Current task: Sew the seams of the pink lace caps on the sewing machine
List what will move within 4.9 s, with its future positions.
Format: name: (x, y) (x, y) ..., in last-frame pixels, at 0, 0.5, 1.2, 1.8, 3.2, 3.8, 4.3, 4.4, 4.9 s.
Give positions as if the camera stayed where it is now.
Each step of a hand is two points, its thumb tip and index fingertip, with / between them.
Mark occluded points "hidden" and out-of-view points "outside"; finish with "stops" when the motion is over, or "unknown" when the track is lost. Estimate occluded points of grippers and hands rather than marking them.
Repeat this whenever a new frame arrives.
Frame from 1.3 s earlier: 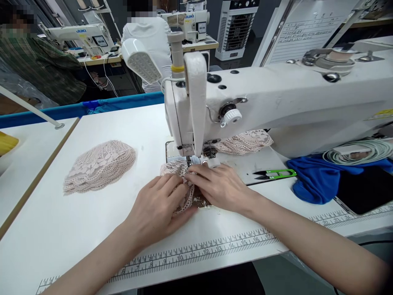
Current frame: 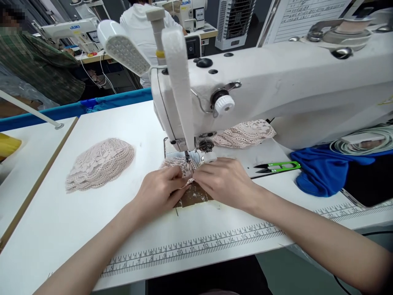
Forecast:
pink lace cap: (183, 170) (181, 169) (177, 163) (173, 158) (172, 153) (172, 151) (172, 150) (171, 151) (168, 154)
left hand: (186, 183)/(184, 187) (185, 186)/(192, 181) (184, 177)/(192, 171) (182, 178)/(192, 170) (181, 172)/(189, 163) (181, 172)/(189, 164) (181, 173)/(189, 163) (181, 173)/(189, 163) (180, 172)/(184, 162)
right hand: (199, 174)/(199, 180) (202, 178)/(197, 182) (202, 170)/(198, 176) (201, 168)/(197, 171) (194, 168)/(193, 166) (195, 168)/(193, 165) (195, 167)/(194, 165) (195, 168)/(194, 165) (201, 165)/(197, 166)

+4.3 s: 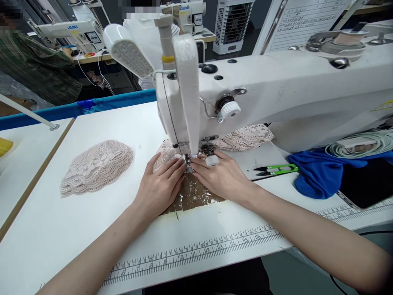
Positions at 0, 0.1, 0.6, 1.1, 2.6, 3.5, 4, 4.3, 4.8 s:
pink lace cap: (172, 153) (172, 154) (168, 157) (186, 201) (192, 171) (196, 165) (194, 164) (193, 163) (194, 161)
left hand: (182, 176)/(189, 166) (181, 176)/(189, 166) (180, 175)/(184, 165) (174, 177)/(185, 170) (174, 184)/(194, 174) (186, 183)/(192, 175) (186, 185)/(192, 176) (185, 181)/(191, 173) (186, 183)/(191, 177)
right hand: (195, 171)/(194, 168) (196, 171)/(194, 168) (202, 168)/(197, 169) (196, 183)/(186, 181) (200, 166)/(194, 163) (202, 174)/(195, 178) (201, 174)/(197, 180) (200, 173)/(196, 177) (195, 175)/(193, 174)

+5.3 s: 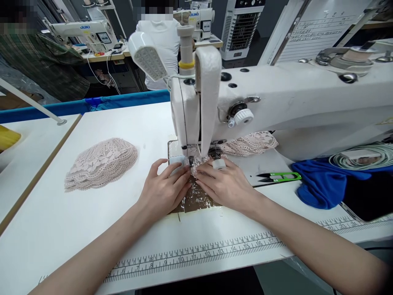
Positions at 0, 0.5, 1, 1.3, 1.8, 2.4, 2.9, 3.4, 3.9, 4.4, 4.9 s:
pink lace cap: (198, 162) (195, 158) (196, 156) (196, 156) (195, 156) (196, 156) (195, 156) (195, 157) (198, 164) (200, 257) (207, 258)
left hand: (189, 180)/(193, 173) (189, 179)/(191, 170) (187, 176)/(189, 164) (187, 176)/(191, 164) (187, 177)/(191, 164) (187, 177)/(193, 164) (188, 177)/(191, 163) (188, 177)/(189, 161) (187, 181)/(194, 167) (185, 187)/(182, 198) (189, 191)/(184, 203)
right hand: (200, 177)/(197, 175) (199, 179)/(196, 176) (200, 175)/(196, 171) (202, 172)/(200, 171) (201, 172)/(198, 173) (203, 172)/(198, 173) (204, 171)/(198, 172) (203, 170)/(196, 169) (205, 173)/(199, 177) (206, 196)/(206, 186) (201, 195)/(200, 185)

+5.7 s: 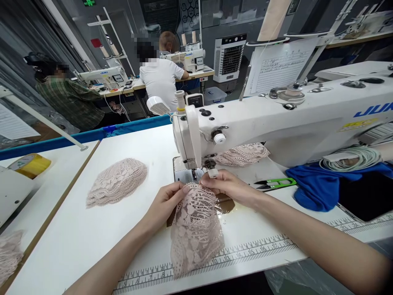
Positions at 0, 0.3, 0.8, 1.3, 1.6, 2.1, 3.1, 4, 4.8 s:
pink lace cap: (196, 227) (191, 222) (196, 235) (153, 266) (98, 186) (125, 176) (117, 178) stops
pink lace cap: (242, 153) (242, 153) (242, 153) (242, 153) (242, 153) (242, 153) (240, 155) (203, 228) (199, 231)
left hand: (189, 188)/(185, 201) (187, 184)/(185, 196) (185, 192)/(193, 192) (126, 275)/(134, 266) (83, 174)/(88, 183) (111, 166)/(115, 162) (196, 204)/(206, 199) (190, 196)/(191, 206) (192, 202)/(187, 201)
right hand: (200, 184)/(202, 189) (200, 191)/(201, 189) (197, 196)/(197, 199) (172, 248)/(159, 244) (120, 176)/(110, 165) (140, 168)/(135, 160) (238, 160)/(230, 162) (203, 203)/(199, 191) (200, 197)/(195, 196)

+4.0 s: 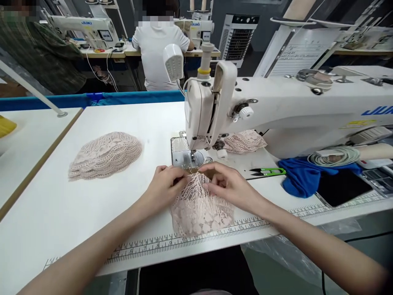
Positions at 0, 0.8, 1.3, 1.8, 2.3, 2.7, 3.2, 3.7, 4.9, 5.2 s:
pink lace cap: (201, 206) (197, 209) (199, 209) (200, 204) (199, 205) (198, 207) (200, 213) (208, 206) (206, 193) (206, 192)
left hand: (189, 177)/(189, 186) (192, 182)/(186, 182) (190, 182)/(185, 181) (186, 181)/(188, 185) (188, 183)/(189, 186) (191, 186)/(199, 180) (190, 184)/(189, 185) (197, 193)/(199, 183) (196, 176)/(198, 166) (196, 175)/(198, 167)
right hand: (204, 184)/(199, 172) (200, 178)/(195, 177) (200, 178)/(198, 177) (202, 179)/(198, 177) (203, 181)/(197, 181) (207, 186)/(203, 193) (197, 180)/(199, 183) (198, 169)/(192, 166) (202, 168)/(202, 165) (202, 167)/(201, 163)

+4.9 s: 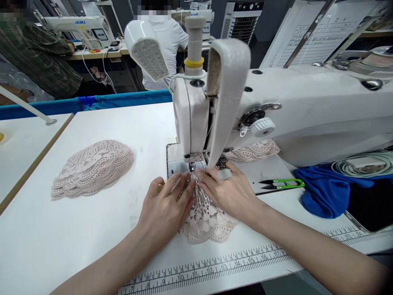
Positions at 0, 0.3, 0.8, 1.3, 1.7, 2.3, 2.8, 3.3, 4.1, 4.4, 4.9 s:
pink lace cap: (206, 213) (205, 213) (207, 209) (196, 193) (198, 189) (196, 176) (195, 185) (196, 186) (193, 178) (192, 172) (192, 173)
left hand: (192, 193)/(196, 180) (193, 193)/(196, 181) (192, 190)/(196, 177) (193, 230)/(187, 215) (190, 202)/(190, 195) (187, 180)/(184, 185) (191, 191)/(171, 210) (190, 209)/(199, 198) (185, 190)/(197, 180) (185, 186)/(196, 176) (190, 179)/(197, 187)
right hand: (201, 182)/(201, 176) (201, 181)/(200, 174) (201, 178)/(200, 170) (212, 216)/(214, 216) (207, 205)/(208, 198) (212, 174)/(209, 180) (208, 182)/(201, 183) (209, 198)/(206, 204) (208, 181)/(204, 188) (206, 178)/(201, 179) (199, 180)/(197, 176)

